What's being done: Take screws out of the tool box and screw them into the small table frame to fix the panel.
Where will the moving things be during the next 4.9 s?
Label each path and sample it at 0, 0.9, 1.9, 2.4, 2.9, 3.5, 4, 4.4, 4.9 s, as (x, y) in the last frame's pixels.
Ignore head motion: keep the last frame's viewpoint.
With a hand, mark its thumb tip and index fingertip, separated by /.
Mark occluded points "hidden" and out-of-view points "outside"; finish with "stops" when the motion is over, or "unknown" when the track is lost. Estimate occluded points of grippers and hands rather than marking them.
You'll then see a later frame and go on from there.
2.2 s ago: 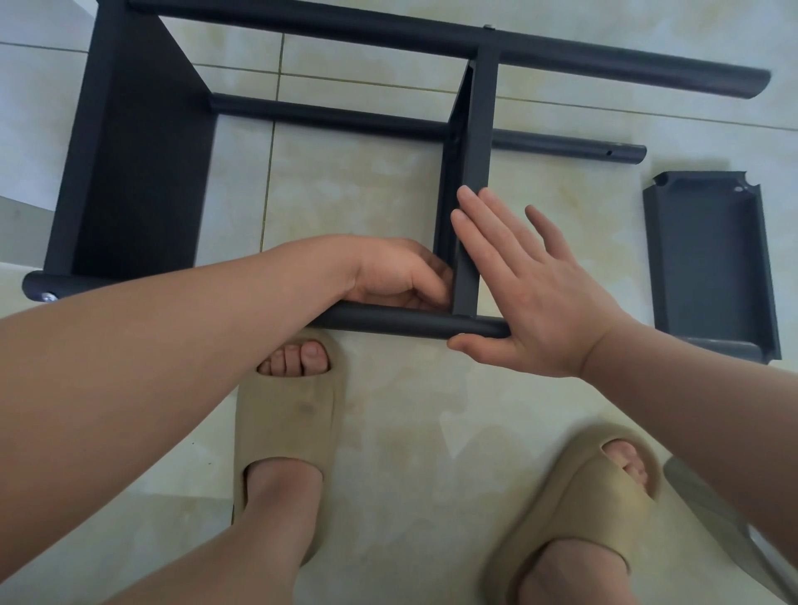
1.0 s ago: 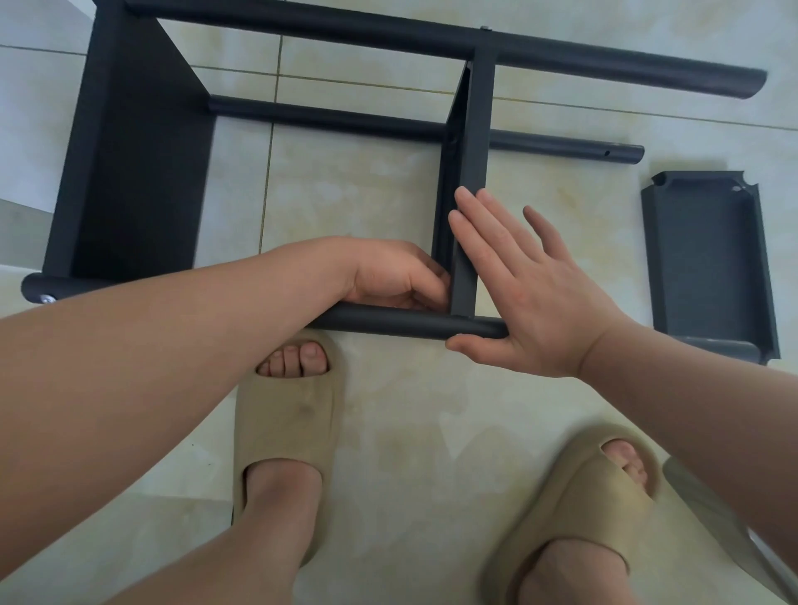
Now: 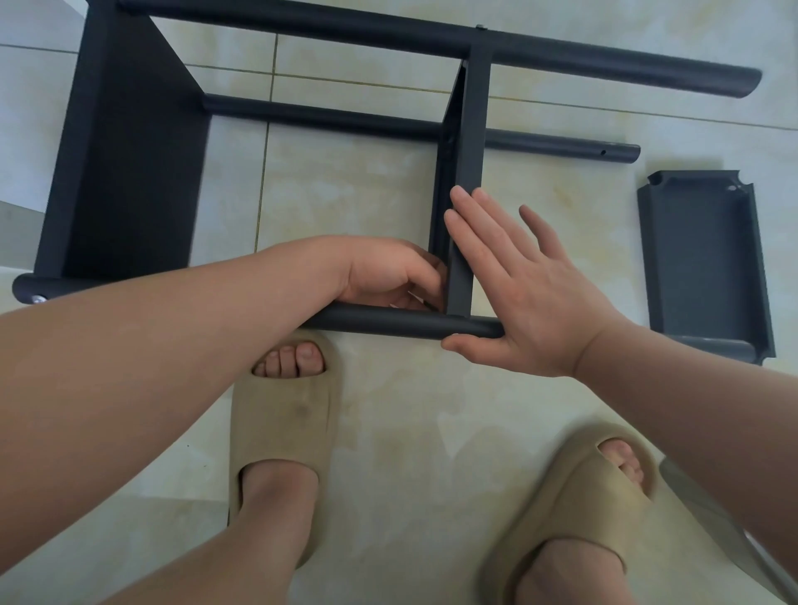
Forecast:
left hand: (444, 303)/(455, 303) (444, 309)/(453, 311) (443, 311)/(452, 311) (441, 310)/(449, 313) (441, 311)/(452, 313) (443, 311)/(450, 319) (439, 306)/(454, 310) (440, 310)/(448, 310) (442, 310)/(448, 318)

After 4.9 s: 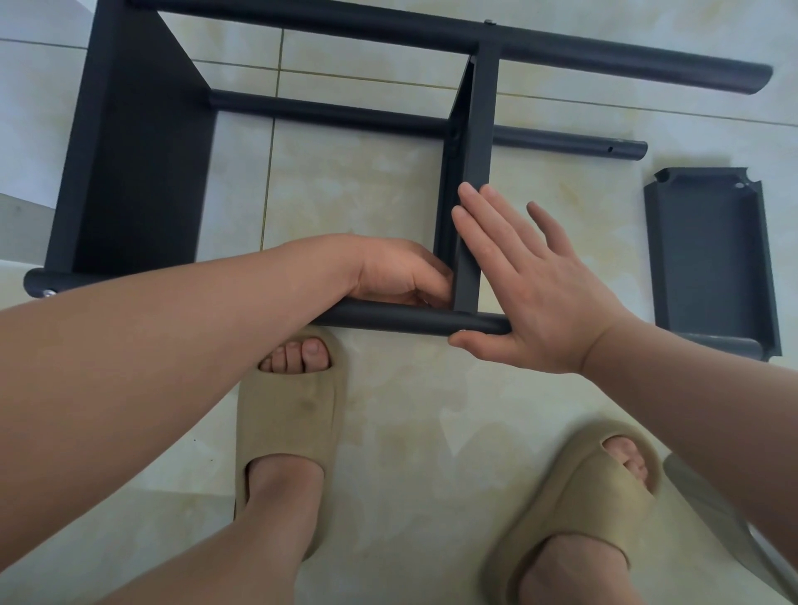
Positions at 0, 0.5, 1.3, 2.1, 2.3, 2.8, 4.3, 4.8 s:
left hand: (449, 306)/(454, 314) (446, 304)/(461, 298) (445, 305)/(452, 300) (443, 300)/(456, 300) (451, 307)/(455, 314) (448, 304)/(455, 303) stops

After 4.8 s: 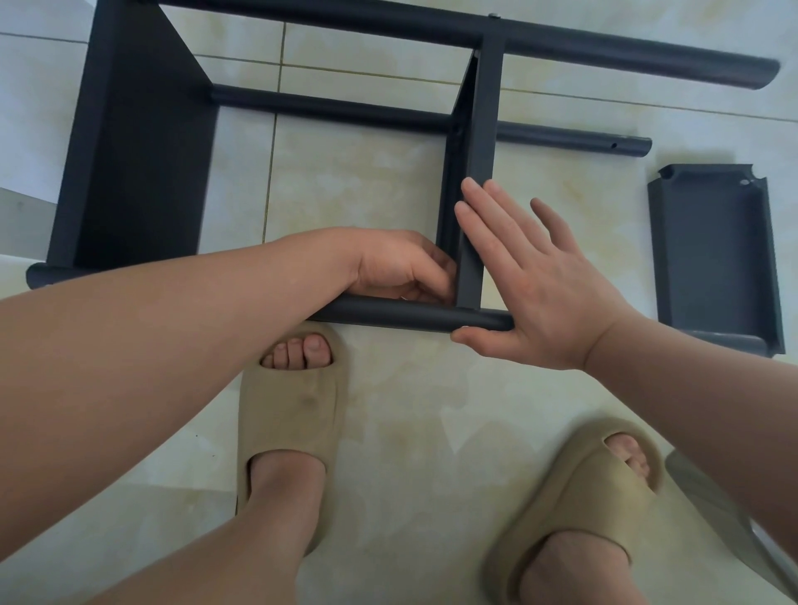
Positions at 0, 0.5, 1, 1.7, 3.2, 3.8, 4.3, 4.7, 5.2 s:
black metal table frame: (468, 161) (467, 161) (467, 161) (467, 162) (523, 224) (524, 127) (498, 134) (494, 191) (488, 195)
left hand: (448, 302)/(456, 299) (449, 304)/(455, 307) (458, 304)/(461, 311) (445, 302)/(452, 303) (468, 172)/(458, 163) outside outside (490, 24)/outside outside
right hand: (452, 323)/(470, 204) (452, 322)/(470, 203) (452, 323)/(470, 204) (452, 322)/(470, 202) outside/(765, 105) (693, 33)/outside (628, 2)/outside (705, 131)/outside outside

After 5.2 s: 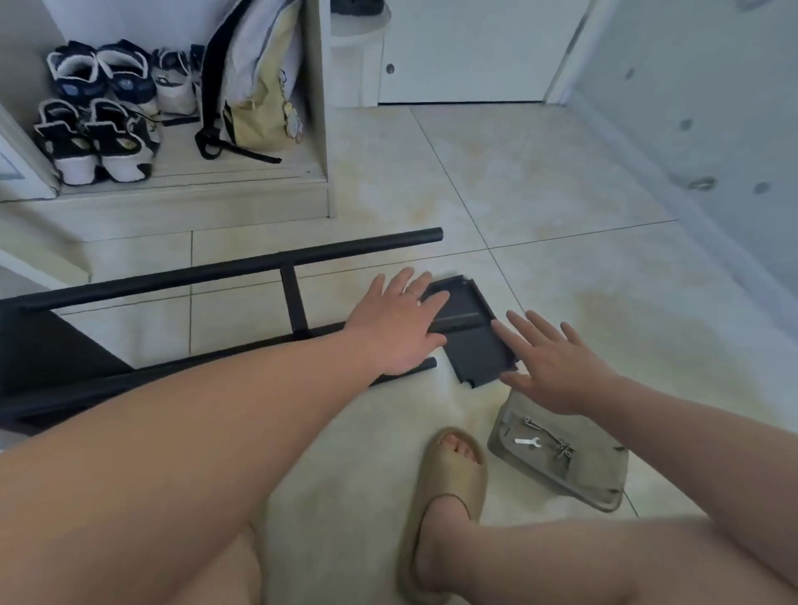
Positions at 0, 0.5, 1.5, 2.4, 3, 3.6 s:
silver screw: hidden hidden (536, 414) (320, 359) (316, 363) (299, 351)
left hand: (443, 329)/(444, 286) (507, 432)/(520, 413) (490, 431)/(502, 430) (243, 356)/(250, 347) (282, 360)/(277, 354) (277, 359)/(273, 365)
right hand: (501, 369)/(496, 316) (560, 437)/(546, 425) (544, 423)/(545, 419) (334, 352)/(323, 361) (333, 362)/(331, 360) (314, 365)/(313, 360)

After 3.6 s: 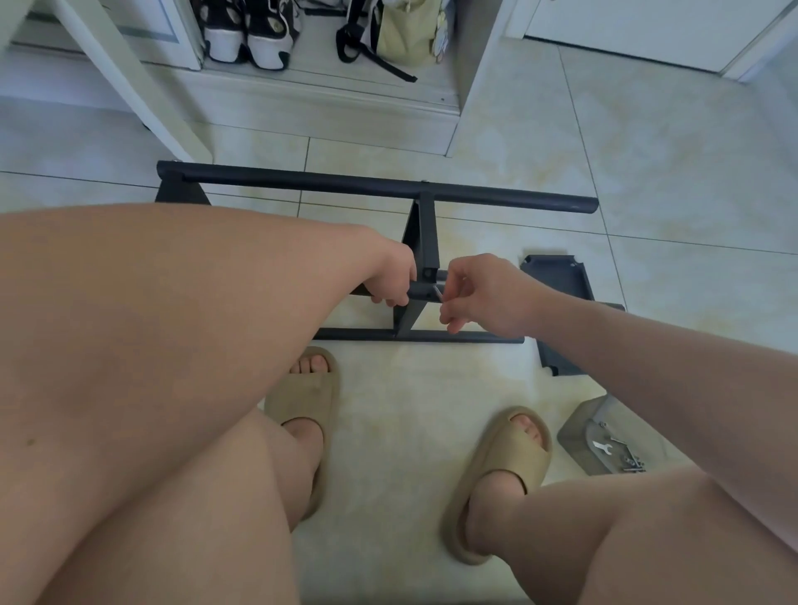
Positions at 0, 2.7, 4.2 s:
left hand: (405, 293)/(396, 297) (403, 290)/(397, 299) (431, 253)/(404, 260)
right hand: (448, 311)/(452, 305) (430, 293)/(456, 297) (432, 275)/(454, 279)

